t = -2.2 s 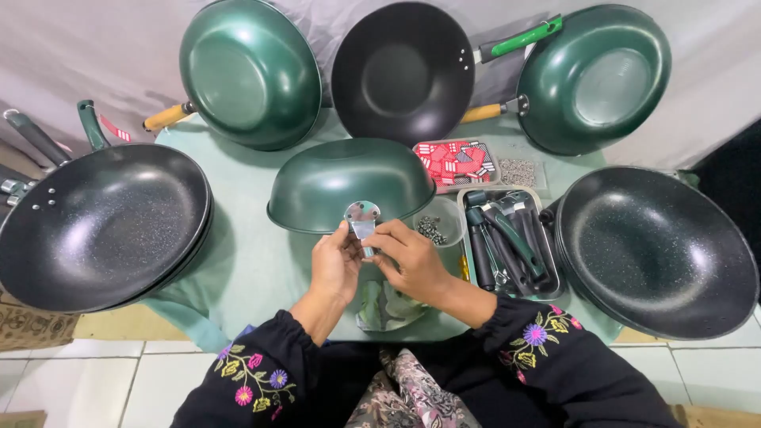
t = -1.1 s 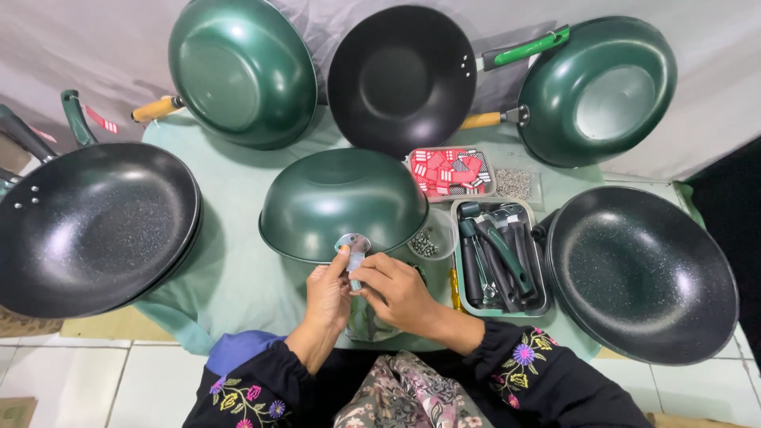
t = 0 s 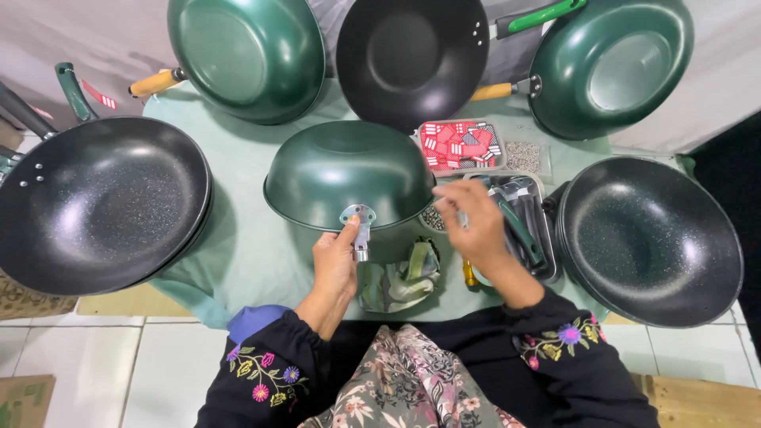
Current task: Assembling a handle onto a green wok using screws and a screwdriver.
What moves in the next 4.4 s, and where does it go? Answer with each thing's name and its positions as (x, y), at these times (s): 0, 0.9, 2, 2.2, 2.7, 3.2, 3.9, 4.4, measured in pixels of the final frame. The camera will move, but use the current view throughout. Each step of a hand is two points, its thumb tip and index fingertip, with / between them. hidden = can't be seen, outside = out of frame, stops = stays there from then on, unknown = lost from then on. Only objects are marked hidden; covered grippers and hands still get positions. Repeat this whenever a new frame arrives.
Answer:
right hand: (438, 202)/(433, 192) (444, 202)/(440, 198) (449, 204)/(448, 200) (437, 223)/(436, 223) (354, 263)/(360, 251) (356, 228)/(365, 212) (364, 222)/(367, 200) (362, 229)/(365, 201)

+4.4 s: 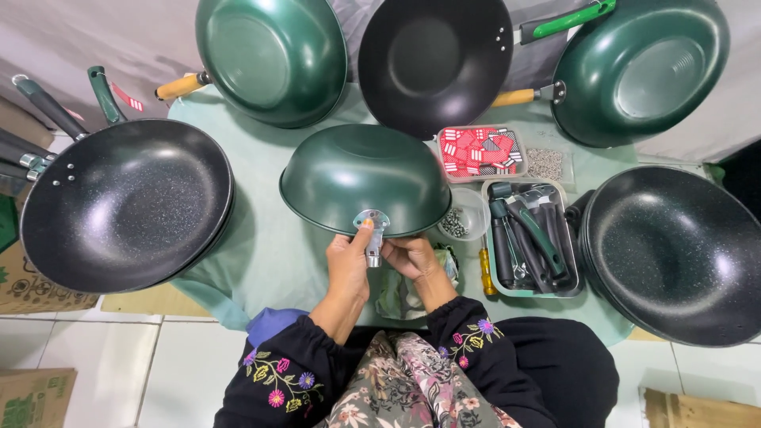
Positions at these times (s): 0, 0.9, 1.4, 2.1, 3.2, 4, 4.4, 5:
small metal nut: hidden hidden hidden hidden (403, 227) (387, 232) hidden hidden
right hand: (382, 236)/(386, 207) (402, 268)/(400, 251) (476, 211)/(471, 205) (460, 208)/(461, 205) (406, 222)/(401, 217) (393, 235)/(386, 232) (395, 231)/(389, 230) (391, 230)/(393, 234)

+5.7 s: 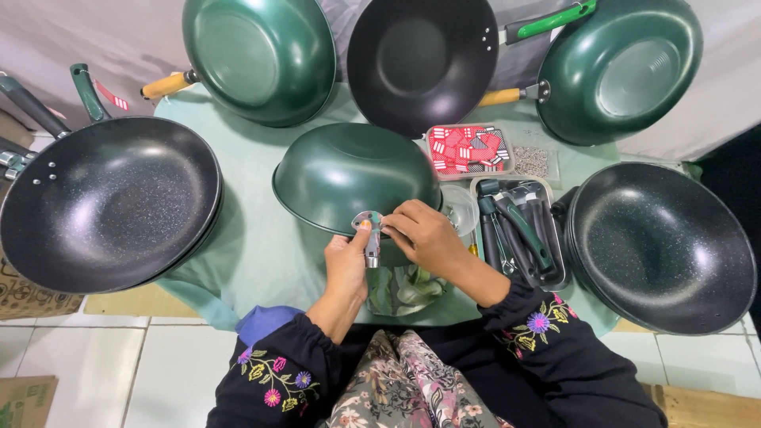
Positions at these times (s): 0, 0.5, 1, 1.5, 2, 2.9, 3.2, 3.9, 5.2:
right hand: (385, 224)/(386, 226) (382, 224)/(388, 226) (409, 203)/(411, 199) (402, 213)/(402, 213) (393, 223)/(383, 220) (397, 213)/(405, 219) (413, 202)/(410, 195) (396, 223)/(383, 224) (398, 215)/(397, 213)

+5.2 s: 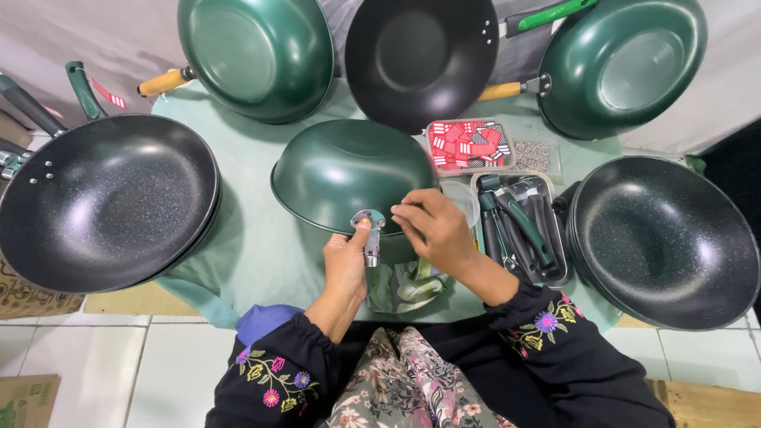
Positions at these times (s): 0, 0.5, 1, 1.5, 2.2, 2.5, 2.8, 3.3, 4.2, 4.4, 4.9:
right hand: (397, 211)/(396, 210) (391, 221)/(382, 222) (382, 225)/(388, 225) (407, 199)/(407, 197) (393, 221)/(383, 222) (392, 220)/(385, 222) (386, 221)/(386, 223) (392, 215)/(397, 215) (392, 221)/(385, 223) (392, 220)/(385, 224) (383, 224)/(387, 225)

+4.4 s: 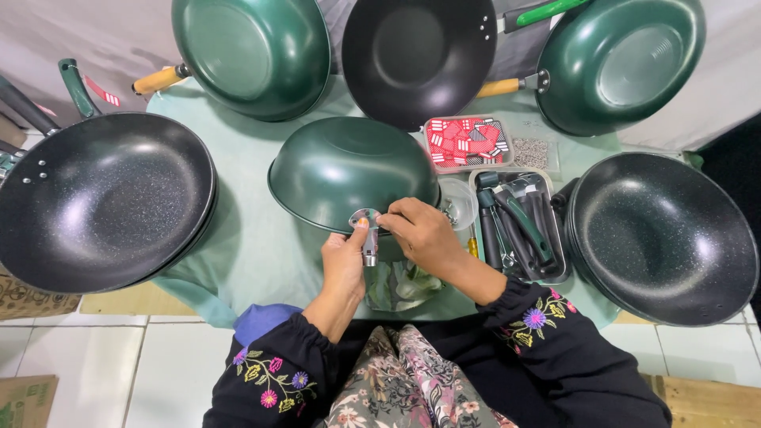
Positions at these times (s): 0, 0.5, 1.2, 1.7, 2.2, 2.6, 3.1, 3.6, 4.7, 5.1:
right hand: (390, 218)/(383, 222) (381, 222)/(385, 223) (396, 208)/(396, 207) (386, 220)/(381, 223) (382, 220)/(385, 222) (383, 219)/(391, 218) (389, 216)/(389, 216) (389, 219)/(382, 222) (387, 215)/(391, 213) (385, 220)/(380, 221)

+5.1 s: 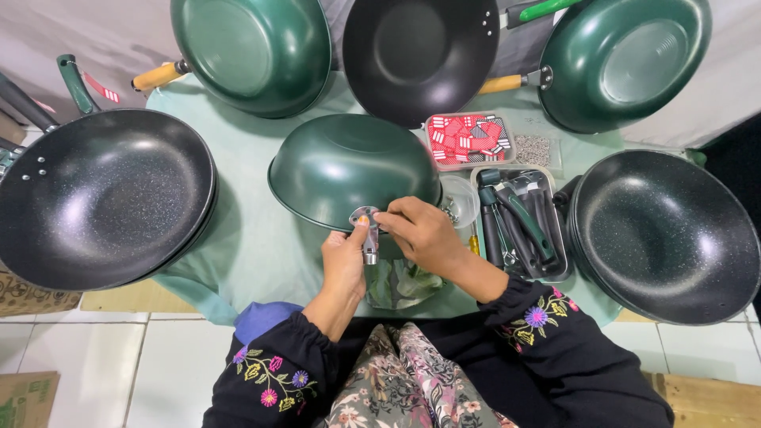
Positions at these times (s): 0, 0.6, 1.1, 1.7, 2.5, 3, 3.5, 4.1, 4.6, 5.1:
right hand: (386, 217)/(381, 218) (380, 219)/(385, 220) (388, 214)/(389, 209) (384, 217)/(385, 218) (463, 154)/(459, 152) (456, 194)/(452, 196) (452, 195)/(451, 197) (456, 230)/(456, 229) (358, 239)/(367, 239) (366, 204)/(358, 208)

